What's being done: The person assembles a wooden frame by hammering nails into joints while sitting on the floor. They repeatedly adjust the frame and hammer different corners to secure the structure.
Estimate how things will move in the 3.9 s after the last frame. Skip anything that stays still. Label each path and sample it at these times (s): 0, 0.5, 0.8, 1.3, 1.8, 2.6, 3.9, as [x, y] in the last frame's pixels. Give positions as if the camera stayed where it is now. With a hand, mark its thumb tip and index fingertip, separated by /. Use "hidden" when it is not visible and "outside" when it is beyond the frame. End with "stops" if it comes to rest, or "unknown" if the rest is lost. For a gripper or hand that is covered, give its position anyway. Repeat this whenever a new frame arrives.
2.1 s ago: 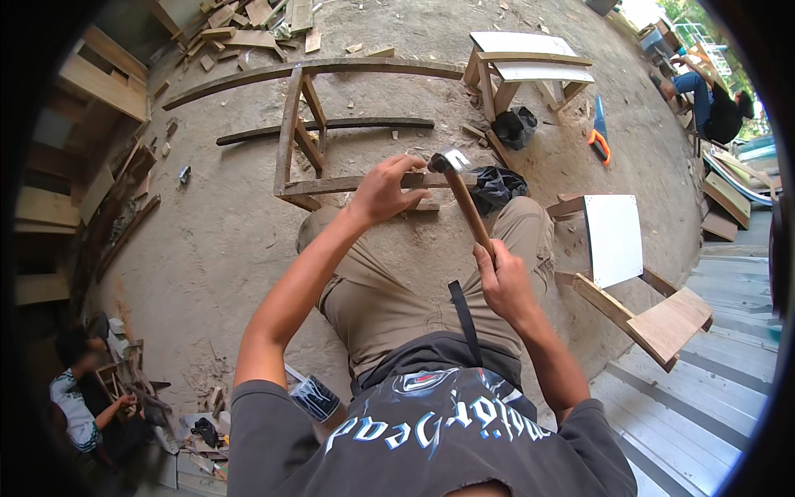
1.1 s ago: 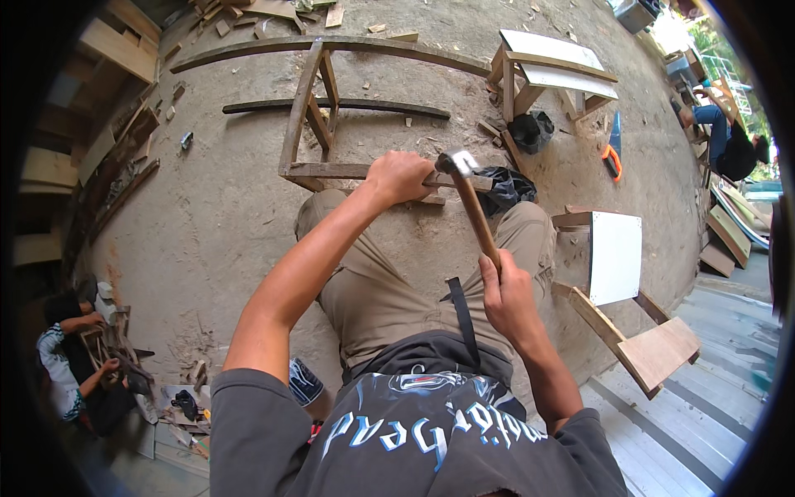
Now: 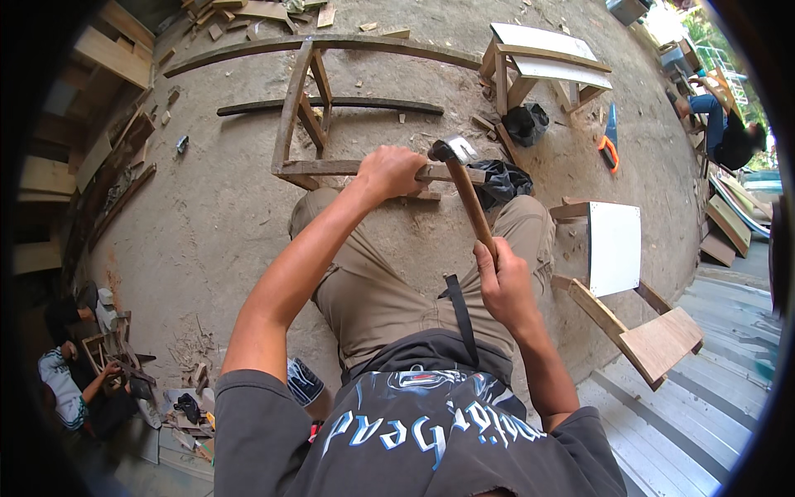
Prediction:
left hand: [426, 188]/[414, 172] [424, 189]/[413, 175] [424, 188]/[412, 173] [443, 188]/[417, 175] [437, 179]/[413, 174] [426, 172]/[435, 168] [433, 175]/[435, 169]

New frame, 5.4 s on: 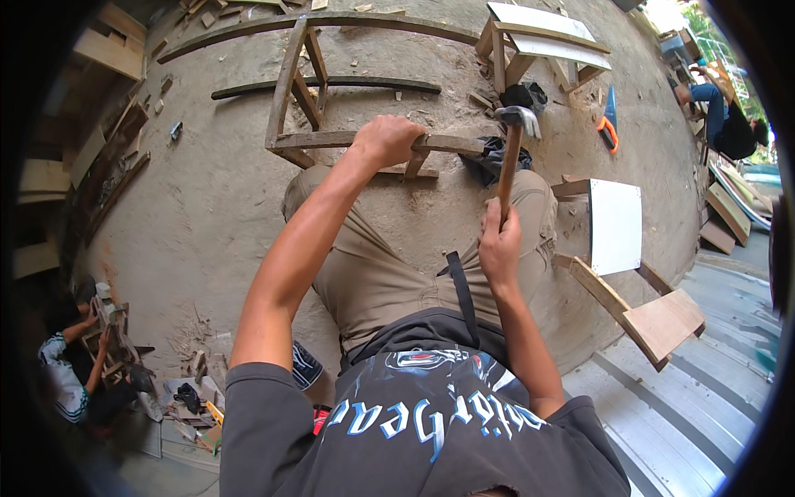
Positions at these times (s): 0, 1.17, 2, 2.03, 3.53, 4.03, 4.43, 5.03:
claw hammer with wooden handle: [509, 164] [457, 205] stops
right hand: [492, 205]/[486, 215] [396, 173]/[408, 164] [416, 171]/[410, 155] [413, 171]/[409, 155] [405, 173]/[402, 158] [405, 166]/[404, 153] [407, 162]/[404, 153] [404, 174]/[405, 157]

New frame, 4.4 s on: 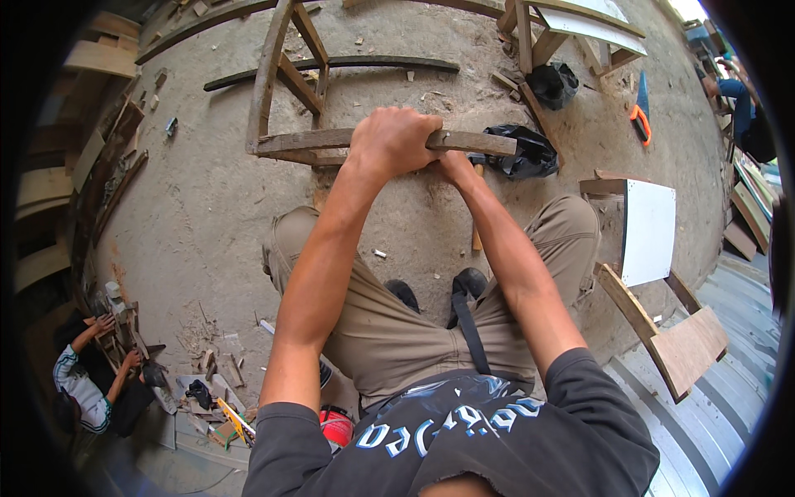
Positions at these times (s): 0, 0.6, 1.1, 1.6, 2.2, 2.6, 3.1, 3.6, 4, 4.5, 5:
claw hammer with wooden handle: [476, 234] [476, 234] [475, 184] [509, 163] [493, 173] [483, 177] [480, 181] [566, 201] [485, 187] [494, 190] [569, 197]
left hand: [438, 154]/[424, 135] [436, 155]/[423, 133] [426, 160]/[426, 133] [420, 155]/[406, 142] [416, 156]/[408, 146] stops
right hand: [421, 151]/[417, 141] [417, 164]/[418, 146] [463, 202]/[485, 198] [494, 162]/[489, 173] [502, 231]/[498, 226] [496, 232]/[500, 220] [487, 233]/[493, 222] [518, 250]/[516, 225] [489, 235]/[496, 222] [491, 234]/[500, 228] [495, 237]/[505, 230]

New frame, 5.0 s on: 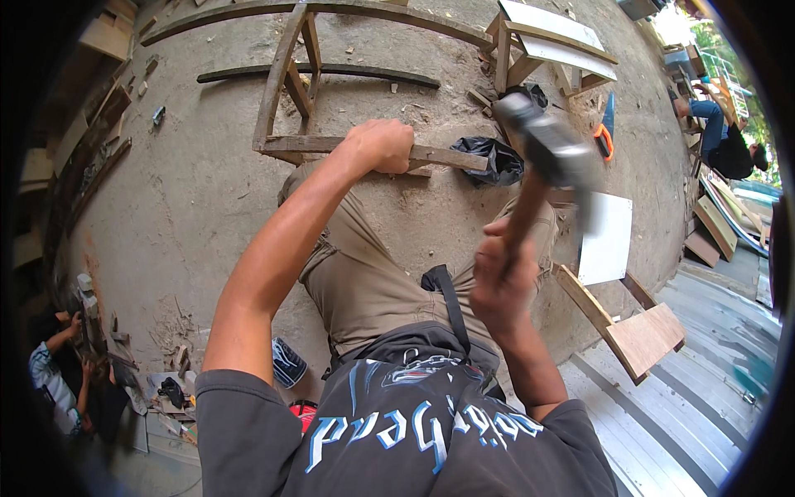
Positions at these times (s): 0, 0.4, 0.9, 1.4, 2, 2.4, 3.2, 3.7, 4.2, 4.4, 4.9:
claw hammer with wooden handle: [530, 199] [459, 188] [475, 190] [533, 203] [525, 181] [501, 176] [457, 195] [486, 185] [453, 196] [474, 176] [451, 196]
right hand: [469, 230]/[477, 225] [461, 225]/[468, 224] [461, 230]/[469, 234] [493, 237]/[479, 233] [495, 235]/[484, 236] [475, 225]/[469, 235] [462, 226]/[467, 231] [471, 223]/[472, 234] [463, 235]/[471, 232] [461, 221]/[465, 228] [460, 230]/[460, 235]

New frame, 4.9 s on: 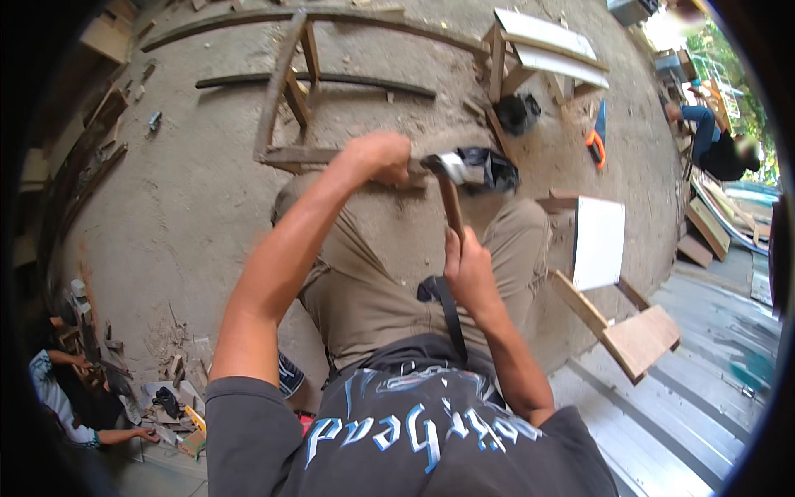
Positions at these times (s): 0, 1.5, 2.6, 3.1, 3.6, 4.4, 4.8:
claw hammer with wooden handle: [450, 201] [452, 204] [497, 192] [455, 192] [543, 148] [473, 203] [473, 203]
left hand: [396, 175]/[387, 165] [379, 160]/[375, 157] [381, 159]/[377, 156] [381, 161]/[378, 155] [406, 174]/[402, 148] [392, 173]/[375, 156] [395, 164]/[380, 145]
right hand: [459, 235]/[458, 240] [455, 241]/[452, 248] [470, 236]/[462, 248] [468, 221]/[466, 241] [544, 177]/[546, 175] [400, 195]/[402, 169] [400, 182]/[399, 170]

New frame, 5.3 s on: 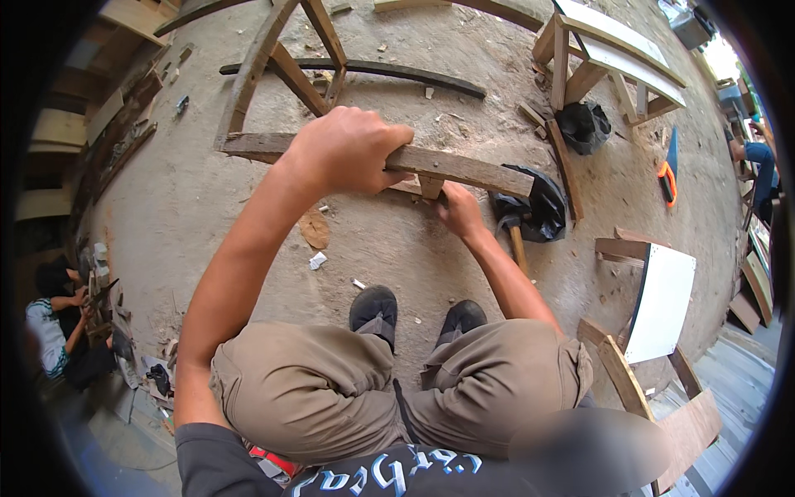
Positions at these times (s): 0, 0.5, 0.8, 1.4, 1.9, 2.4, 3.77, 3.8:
dark wooden chair frame: [299, 82] [300, 82] [298, 83] [297, 81] [299, 83] [301, 76] [342, 18] [343, 15]
left hand: [401, 177]/[386, 149] [406, 184]/[396, 149] [409, 179]/[406, 148] [414, 179]/[403, 155] [406, 179]/[408, 150] [408, 170]/[405, 138] [284, 41]/[298, 71] [284, 39]/[298, 70]
right hand: [432, 200]/[435, 187] [427, 198]/[429, 184] [418, 198]/[418, 177] [423, 195]/[420, 169] [431, 195]/[427, 181] [432, 195]/[431, 185] [464, 111]/[474, 111] [469, 106]/[479, 108]

